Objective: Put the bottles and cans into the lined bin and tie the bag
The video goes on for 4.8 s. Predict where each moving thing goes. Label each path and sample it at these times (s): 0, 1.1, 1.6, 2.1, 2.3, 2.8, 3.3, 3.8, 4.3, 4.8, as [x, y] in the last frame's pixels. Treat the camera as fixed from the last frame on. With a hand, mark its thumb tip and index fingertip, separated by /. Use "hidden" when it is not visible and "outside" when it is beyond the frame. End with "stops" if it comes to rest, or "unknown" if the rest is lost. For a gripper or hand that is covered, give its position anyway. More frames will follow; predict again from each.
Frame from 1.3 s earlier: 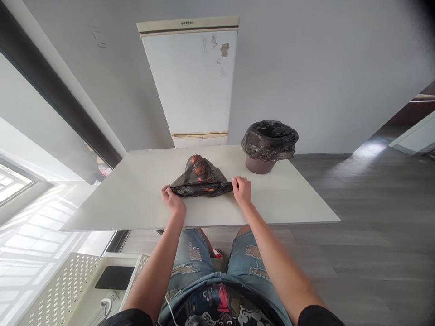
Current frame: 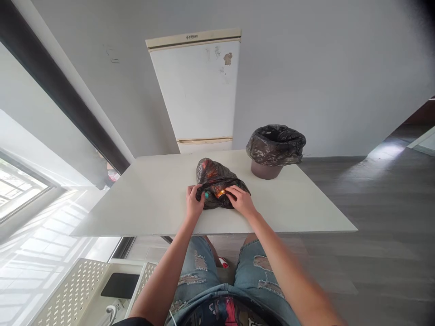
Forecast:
loose black plastic bag: [219, 183] [219, 179] [215, 186] [215, 186] [215, 186] [218, 187] [217, 191] [214, 191] stops
orange soda can: [220, 193] [208, 195] [168, 178] stops
clear plastic bottle with teal cap: [207, 195] hidden hidden hidden hidden hidden [207, 198] [216, 195] [236, 205] [200, 207]
left hand: [202, 194]/[202, 186] [213, 202]/[203, 187] [178, 182]/[168, 179] unknown
right hand: [229, 193]/[224, 191] [225, 198]/[221, 194] [228, 194]/[226, 194] [228, 196]/[225, 197] [225, 196]/[221, 195] [210, 202]/[201, 193] [207, 198]/[211, 196] [216, 195]/[217, 191] [262, 203]/[264, 202] [220, 222]/[224, 204]

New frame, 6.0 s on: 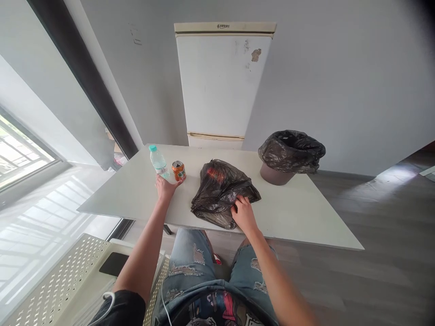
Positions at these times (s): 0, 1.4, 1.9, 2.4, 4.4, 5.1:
right hand: [235, 205]/[232, 207] [219, 182]/[219, 175] [218, 184]/[216, 177] [233, 192]/[238, 183] unknown

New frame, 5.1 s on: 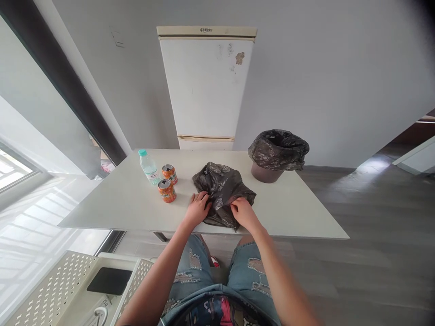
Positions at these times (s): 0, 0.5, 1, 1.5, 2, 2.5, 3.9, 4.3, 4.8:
loose black plastic bag: [223, 192] [223, 193] [228, 197] [230, 202] [230, 204] [225, 206] [225, 206] [225, 206] [217, 212]
clear plastic bottle with teal cap: hidden hidden hidden [247, 222] [283, 251] [263, 271] [138, 183] stops
left hand: [209, 202]/[211, 197] [209, 204]/[210, 200] [209, 203]/[209, 199] [205, 204]/[207, 197] [203, 206]/[207, 190] [261, 300]/[259, 250] [147, 192]/[127, 185] [189, 206]/[191, 202] [200, 212]/[209, 200]
right hand: [232, 204]/[226, 205] [234, 182]/[234, 176] [248, 190]/[245, 188] [269, 225]/[274, 235] [321, 231]/[310, 230] [278, 248]/[278, 245] [265, 244]/[265, 252] [258, 222]/[255, 215] [242, 221]/[239, 222]

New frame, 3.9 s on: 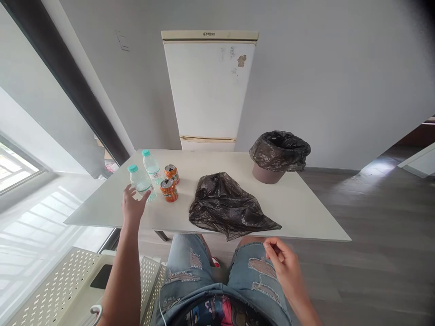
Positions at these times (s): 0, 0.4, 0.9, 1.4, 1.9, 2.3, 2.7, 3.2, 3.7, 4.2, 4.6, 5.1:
loose black plastic bag: [228, 206] [228, 206] [218, 212] [218, 212] [227, 209] [222, 200] [212, 203] [212, 200] [228, 199] [233, 199] stops
left hand: [149, 191]/[131, 184] [191, 206]/[193, 201] [201, 212]/[211, 200] [193, 203]/[201, 194] [205, 212]/[209, 203] [194, 188]/[197, 183] [245, 184]/[248, 175] [225, 180]/[226, 174] [203, 178]/[202, 171] [224, 177]/[227, 173] [243, 202]/[237, 189] [243, 202]/[239, 188]
right hand: [265, 243]/[265, 252] [259, 222]/[256, 215] [243, 221]/[239, 222] [246, 185]/[244, 187] [260, 184]/[258, 184] [264, 190]/[264, 192] [257, 195]/[259, 199] [257, 196]/[261, 202] [274, 190]/[275, 197] [282, 189]/[278, 193] [274, 188]/[275, 192] [267, 188]/[264, 188]

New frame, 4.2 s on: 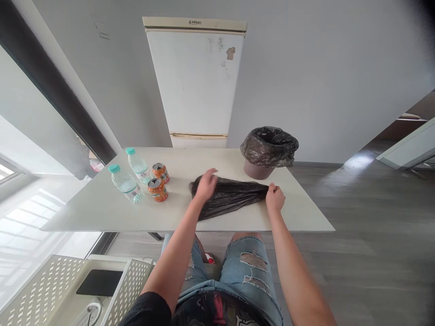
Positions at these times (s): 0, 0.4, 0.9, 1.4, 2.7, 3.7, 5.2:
loose black plastic bag: [224, 196] [222, 195] [224, 195] [236, 195] [219, 195] [221, 201] [221, 195]
left hand: [215, 174]/[217, 170] [234, 199]/[228, 185] [234, 198]/[230, 184] [210, 194]/[213, 185] [205, 199]/[212, 194] [206, 230]/[210, 231] [222, 198]/[222, 188]
right hand: [272, 184]/[268, 188] [264, 184]/[265, 187] [257, 183]/[254, 183] [274, 192]/[272, 187] [221, 191]/[223, 180] [241, 230]/[238, 220] [238, 187]/[242, 184]

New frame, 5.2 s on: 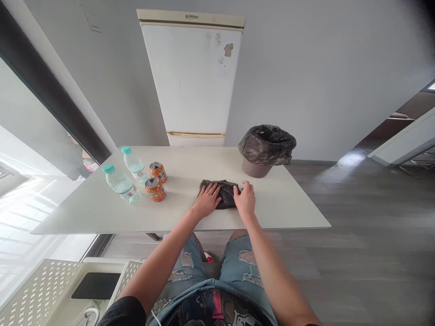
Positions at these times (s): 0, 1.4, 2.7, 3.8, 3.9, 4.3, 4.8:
loose black plastic bag: [220, 194] [218, 195] [221, 207] [228, 192] [229, 184] [220, 208] [218, 203]
left hand: [221, 198]/[221, 187] [219, 198]/[220, 187] [199, 204]/[197, 208] [219, 183]/[218, 171] [218, 180]/[215, 163] [194, 219]/[212, 207] [208, 199]/[207, 201]
right hand: [237, 186]/[241, 182] [220, 194]/[219, 185] [233, 225]/[230, 224] [244, 185]/[250, 182] [246, 183]/[253, 176] [238, 224]/[224, 220] [230, 204]/[231, 197]

